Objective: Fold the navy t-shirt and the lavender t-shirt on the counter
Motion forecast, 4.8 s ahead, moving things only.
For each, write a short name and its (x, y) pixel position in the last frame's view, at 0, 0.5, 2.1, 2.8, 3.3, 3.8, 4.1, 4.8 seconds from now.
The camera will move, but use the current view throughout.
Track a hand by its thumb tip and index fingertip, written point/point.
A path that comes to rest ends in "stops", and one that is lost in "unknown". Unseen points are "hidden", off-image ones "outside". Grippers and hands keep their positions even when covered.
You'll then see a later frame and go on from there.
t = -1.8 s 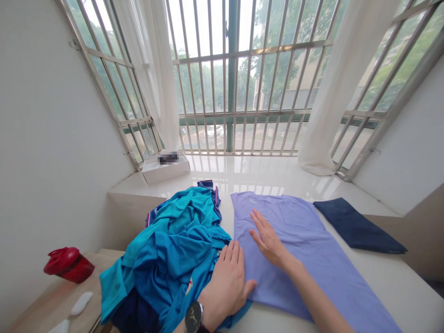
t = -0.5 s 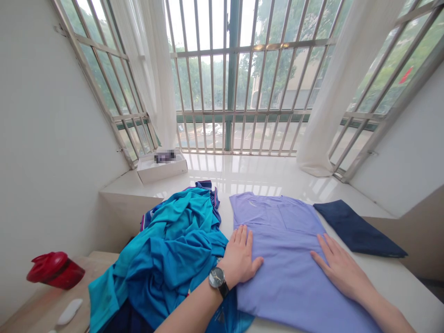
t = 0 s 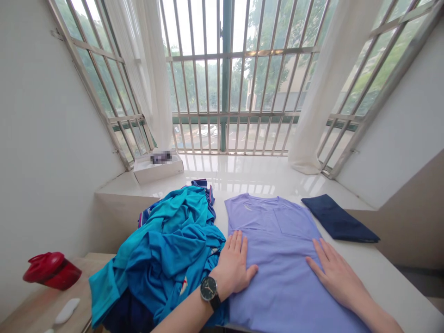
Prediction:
lavender t-shirt: (279, 253) (279, 253) (308, 285) (284, 242) (282, 238) (280, 237) (281, 234) (277, 232)
left hand: (260, 266)/(248, 237) (258, 269)/(247, 239) outside (244, 218)/(235, 222) (239, 211)/(234, 218) (240, 220)/(232, 222) (240, 212)/(234, 215) (236, 214)/(236, 203)

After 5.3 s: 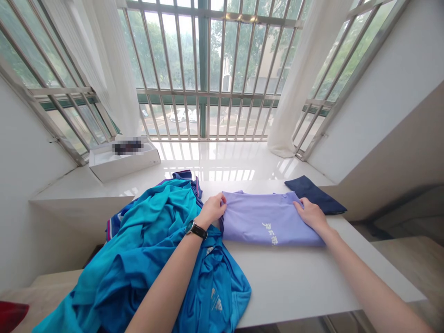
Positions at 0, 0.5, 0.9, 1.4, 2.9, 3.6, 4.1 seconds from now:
left hand: (224, 206)/(226, 203) (224, 204)/(224, 202) (225, 206)/(224, 207) (230, 230)/(233, 200) (221, 218)/(217, 214) unknown
right hand: (294, 202)/(298, 204) (295, 202)/(297, 203) (280, 193)/(282, 189) (240, 203)/(240, 201) (277, 197)/(277, 193) (236, 189)/(239, 191) (221, 194)/(225, 191)

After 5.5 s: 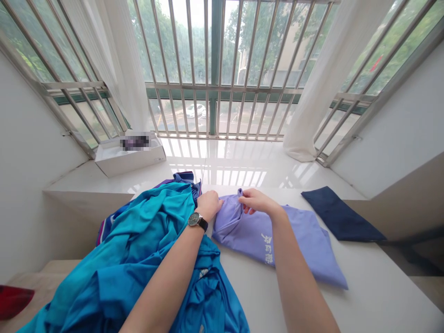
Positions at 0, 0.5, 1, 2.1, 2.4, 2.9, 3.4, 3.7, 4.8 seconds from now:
lavender t-shirt: (280, 236) (281, 236) (282, 236) (280, 234) (279, 234) (278, 234) (271, 234) (269, 240) (265, 240)
left hand: (223, 201)/(215, 199) (221, 197)/(220, 198) (227, 201)/(227, 199) (232, 207)/(223, 194) (227, 219)/(224, 205) (222, 223)/(222, 217) (258, 248)/(252, 223) (233, 231)/(237, 212) (288, 307)/(282, 283)
right hand: (238, 203)/(243, 205) (238, 204)/(242, 206) (238, 203)/(241, 206) (226, 194)/(227, 202) (227, 202)/(225, 201) (223, 206)/(224, 197) (277, 215)/(275, 216) (287, 230)/(288, 236) (307, 268)/(302, 267)

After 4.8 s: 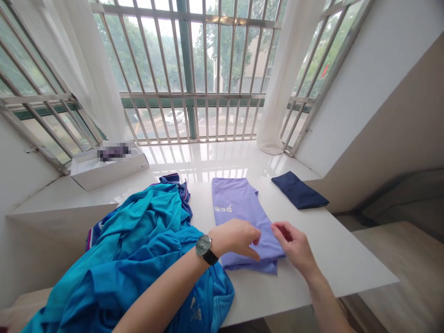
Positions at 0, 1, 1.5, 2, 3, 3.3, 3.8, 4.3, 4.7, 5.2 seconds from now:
left hand: (259, 259)/(255, 245) (249, 241)/(258, 234) (242, 251)/(245, 252) (249, 261)/(248, 259) (235, 273)/(241, 257) (237, 274)/(244, 255) (238, 270)/(243, 258) (251, 259)/(251, 255) (257, 252)/(265, 246) (265, 258)/(268, 252)
right hand: (270, 228)/(269, 230) (263, 276)/(259, 265) (246, 267)/(241, 263) (272, 269)/(267, 261) (274, 272)/(266, 264) (272, 271)/(265, 271) (267, 263)/(263, 263) (264, 255)/(267, 262) (268, 253)/(279, 256) (276, 255)/(277, 239)

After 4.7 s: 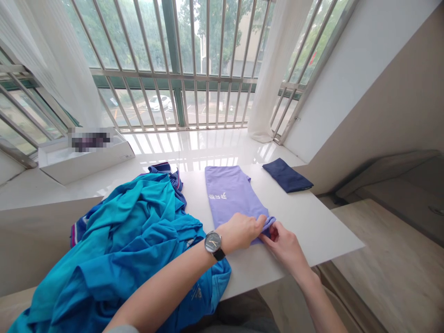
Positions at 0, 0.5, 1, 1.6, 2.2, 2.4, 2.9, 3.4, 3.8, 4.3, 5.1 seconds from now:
lavender t-shirt: (234, 201) (235, 201) (235, 201) (236, 202) (236, 203) (236, 203) (249, 211) (250, 215) (249, 215) (250, 209) (242, 201)
left hand: (252, 233)/(259, 227) (259, 238)/(262, 232) (258, 235)/(258, 230) (258, 240)/(257, 233) (243, 244)/(245, 243) (242, 247)/(244, 245) (281, 269)/(283, 261) (237, 215)/(232, 194) (231, 216)/(222, 203) (226, 197)/(217, 183) (221, 195)/(212, 181)
right hand: (261, 233)/(271, 235) (269, 234)/(270, 220) (271, 234)/(265, 229) (276, 238)/(267, 234) (275, 241)/(267, 237) (277, 245)/(267, 236) (290, 229)/(285, 224) (270, 225)/(279, 212) (270, 228)/(283, 214) (268, 203)/(278, 191) (261, 199)/(273, 189)

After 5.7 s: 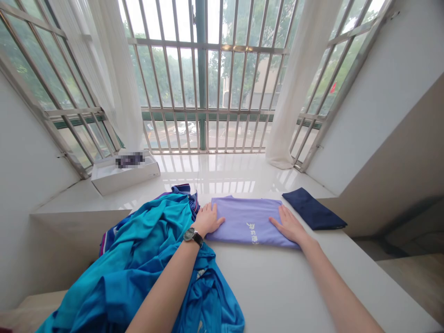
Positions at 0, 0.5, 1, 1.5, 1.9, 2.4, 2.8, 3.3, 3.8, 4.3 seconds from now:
lavender t-shirt: (250, 221) (251, 221) (252, 223) (252, 224) (252, 224) (252, 224) (252, 224) (253, 224) (255, 225) (266, 226)
left hand: (224, 218)/(215, 205) (217, 223)/(209, 217) (219, 230)/(212, 219) (218, 222)/(211, 219) (217, 223)/(211, 220) (218, 223)/(210, 223) (218, 223)/(211, 224) (219, 222)/(213, 225) (222, 217)/(216, 217) (223, 212)/(222, 211)

